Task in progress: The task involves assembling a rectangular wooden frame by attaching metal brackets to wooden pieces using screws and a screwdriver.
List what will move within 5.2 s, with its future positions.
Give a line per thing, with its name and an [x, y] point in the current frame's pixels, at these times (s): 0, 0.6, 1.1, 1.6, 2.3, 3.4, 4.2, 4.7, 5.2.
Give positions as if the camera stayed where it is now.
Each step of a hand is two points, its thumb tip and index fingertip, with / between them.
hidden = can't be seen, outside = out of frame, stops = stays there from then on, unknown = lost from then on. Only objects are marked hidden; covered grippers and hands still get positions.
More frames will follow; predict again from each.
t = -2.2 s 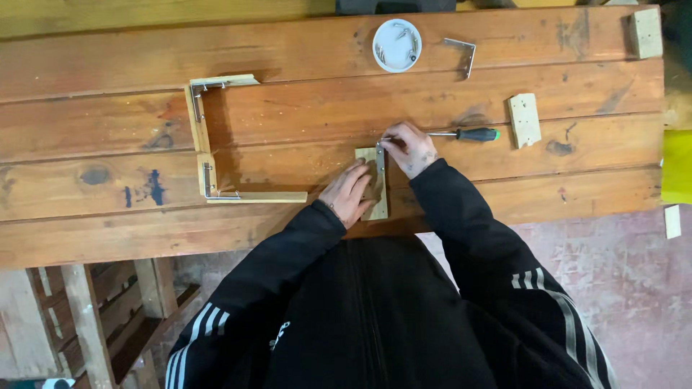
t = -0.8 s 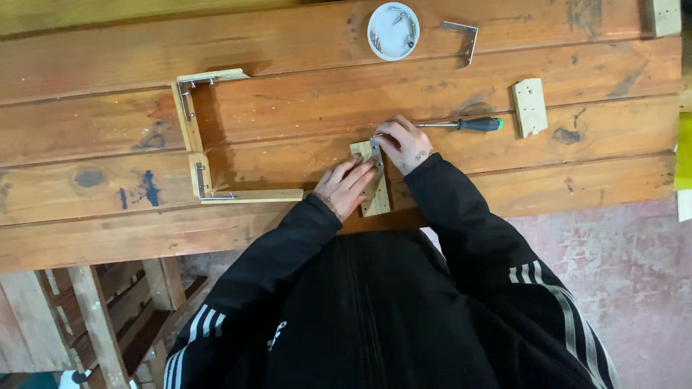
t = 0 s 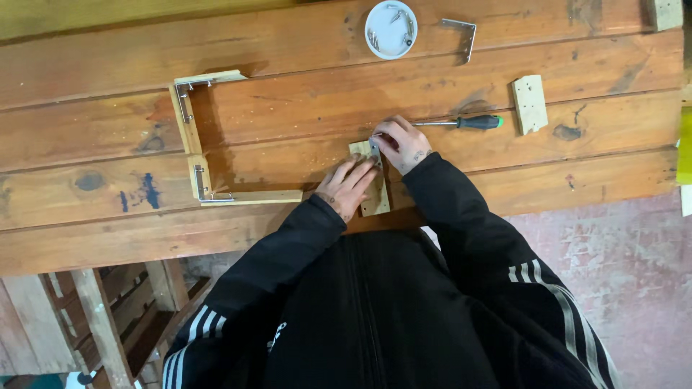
small metal screw: hidden hidden hidden hidden [401, 129] [379, 166] hidden hidden hidden
small metal screw: hidden hidden hidden hidden hidden hidden hidden [407, 124] [374, 148]
left hand: [370, 193]/[375, 170] [371, 191]/[375, 168] [367, 192]/[376, 169] [369, 187]/[374, 171] [369, 191]/[372, 174] [372, 177]/[374, 171] stops
right hand: [374, 136]/[374, 131] [410, 36]/[410, 30] [403, 40]/[402, 35] [403, 26]/[403, 16] [403, 131]/[400, 126] [384, 178]/[382, 174] [404, 23]/[401, 15] [413, 124]/[413, 120] [375, 152]/[376, 153]

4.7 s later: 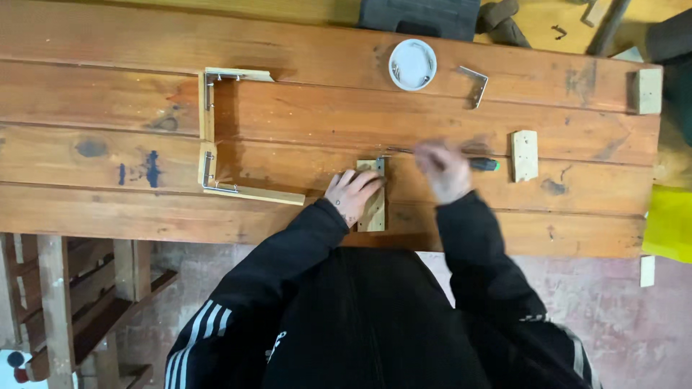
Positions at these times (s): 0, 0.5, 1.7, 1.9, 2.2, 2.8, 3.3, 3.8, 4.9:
black and green screwdriver: [474, 163] [474, 163] [497, 167] [503, 179] [444, 194] [424, 193] [400, 181] [384, 197] [381, 188]
small metal screw: [413, 150] [379, 167] hidden hidden [381, 166] stops
left hand: [366, 191]/[379, 183] [368, 194]/[375, 188] [384, 170]/[377, 166] [384, 171]/[378, 166] stops
right hand: [420, 151]/[420, 147] [381, 170]/[382, 171] [494, 165]/[511, 152] [514, 169]/[538, 154] [460, 174]/[480, 162] [444, 174]/[462, 165] [418, 159]/[429, 139] [414, 185]/[411, 168] [423, 163]/[430, 174]

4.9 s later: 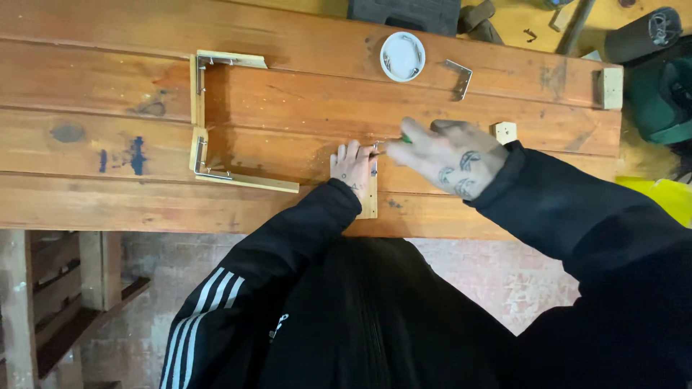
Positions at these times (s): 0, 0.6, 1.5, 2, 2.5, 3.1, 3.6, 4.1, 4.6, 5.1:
long wooden piece with holes: [365, 183] [364, 183] [365, 183] [365, 184] [365, 185] [366, 186] [366, 185] [364, 181] [361, 179] [350, 205]
metal L bracket: [374, 156] [372, 153] [372, 152] [372, 152] [372, 154] [373, 156] [373, 154] [371, 152] [368, 154] [350, 174]
black and green screwdriver: [396, 144] [423, 143] [437, 162] [421, 162] [402, 165] [410, 176] [418, 171] [422, 168] [477, 164] [443, 141]
left hand: [378, 160]/[373, 156] [374, 173]/[374, 166] [376, 175]/[373, 169] [377, 174]/[372, 170] [377, 176]/[371, 173] [378, 178]/[373, 173] [378, 175]/[373, 171] [377, 174]/[371, 169] [370, 186]/[356, 139] [351, 177]/[342, 162]
right hand: [417, 144]/[425, 154] [420, 140]/[433, 129] [438, 165]/[445, 152] [430, 163]/[433, 150] [421, 175]/[422, 161] [423, 181]/[422, 173] [421, 188]/[439, 171] [422, 171]/[442, 165] [477, 172]/[487, 156] [464, 178]/[472, 174]

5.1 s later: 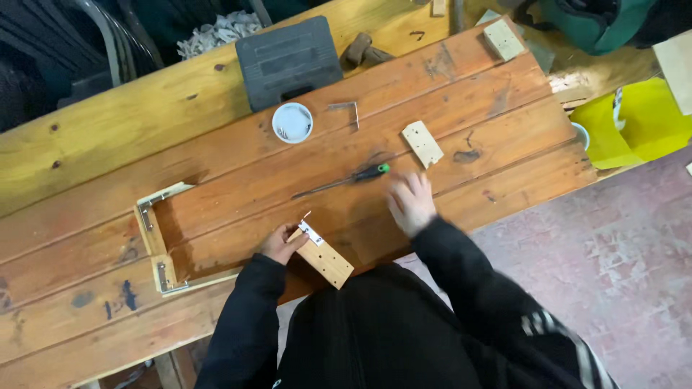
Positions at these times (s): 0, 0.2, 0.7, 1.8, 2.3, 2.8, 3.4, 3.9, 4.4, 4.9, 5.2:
long wooden piece with holes: [321, 257] [348, 222] [507, 202] [477, 187] [510, 174] [512, 168] [519, 167] [384, 199] [356, 206] stops
metal L bracket: [309, 230] [319, 210] [471, 214] [449, 218] [471, 198] [477, 194] [479, 173] [357, 210] [342, 221] [337, 223] [336, 220]
short chipped wooden piece: [423, 144] [423, 144] [423, 144] [423, 144] [423, 144] [423, 144] [415, 199] [363, 230] [358, 232] stops
left hand: [309, 234]/[300, 223] [319, 217]/[316, 213] [444, 211]/[446, 195] [448, 220]/[439, 208] [404, 377]/[394, 379] [401, 281]/[396, 303] [421, 212]/[418, 187] [367, 252]/[357, 240] [360, 254]/[349, 253] stops
right hand: [387, 194]/[389, 189] [403, 238]/[399, 226] [478, 212]/[482, 204] [446, 212]/[447, 204] [477, 193]/[477, 188] [483, 183]/[480, 175] [488, 169]/[493, 167] [359, 202]/[365, 193] [341, 215]/[339, 206] [334, 215]/[334, 206] [333, 214]/[335, 205]

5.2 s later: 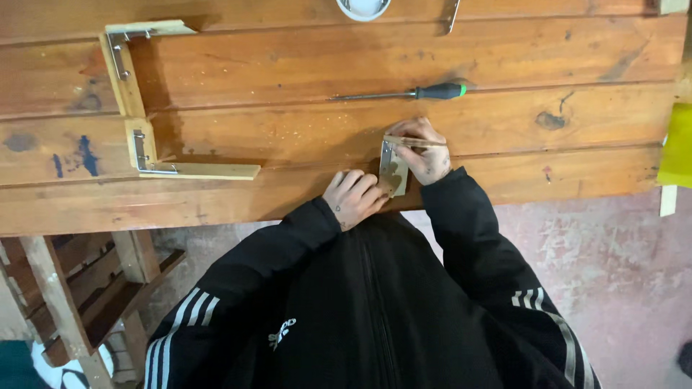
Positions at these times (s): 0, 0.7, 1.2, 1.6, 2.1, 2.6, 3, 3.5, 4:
long wooden piece with holes: [414, 142] [348, 119] [337, 118] [339, 114] [340, 115] [339, 113] [340, 113] [343, 112] [346, 109]
metal L bracket: [387, 151] [336, 137] [332, 138] [331, 136] [334, 136] [333, 133] [334, 133] stops
short chipped wooden piece: [394, 171] [346, 155] [345, 155] [346, 155] [349, 154] stops
left hand: [388, 199]/[376, 193] [343, 184]/[337, 176] [344, 183]/[338, 172] [346, 183]/[336, 161] [347, 180]/[340, 161] [346, 179]/[342, 158] [347, 180]/[344, 157] [349, 181]/[344, 157] [350, 180]/[344, 169]
right hand: [386, 143]/[392, 133] [334, 123]/[336, 109] [328, 125]/[329, 117] [327, 126]/[329, 115] [329, 124]/[333, 115] [328, 126]/[332, 113] [330, 125]/[334, 114] stops

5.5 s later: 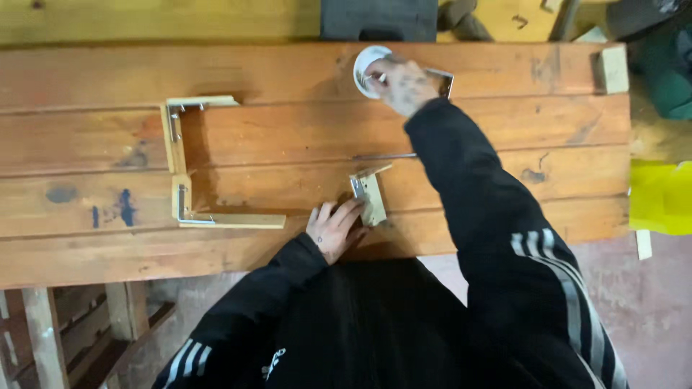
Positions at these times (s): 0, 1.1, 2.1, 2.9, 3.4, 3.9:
metal L bracket: [358, 188] [356, 178] stops
short chipped wooden piece: [370, 201] [368, 191] stops
small metal screw: hidden hidden [394, 185] hidden hidden [356, 190]
right hand: [373, 82]/[371, 77] [375, 87]/[374, 82] [400, 188]/[399, 186] [361, 193]/[365, 193] [368, 199]/[366, 194] [399, 97]/[398, 92]

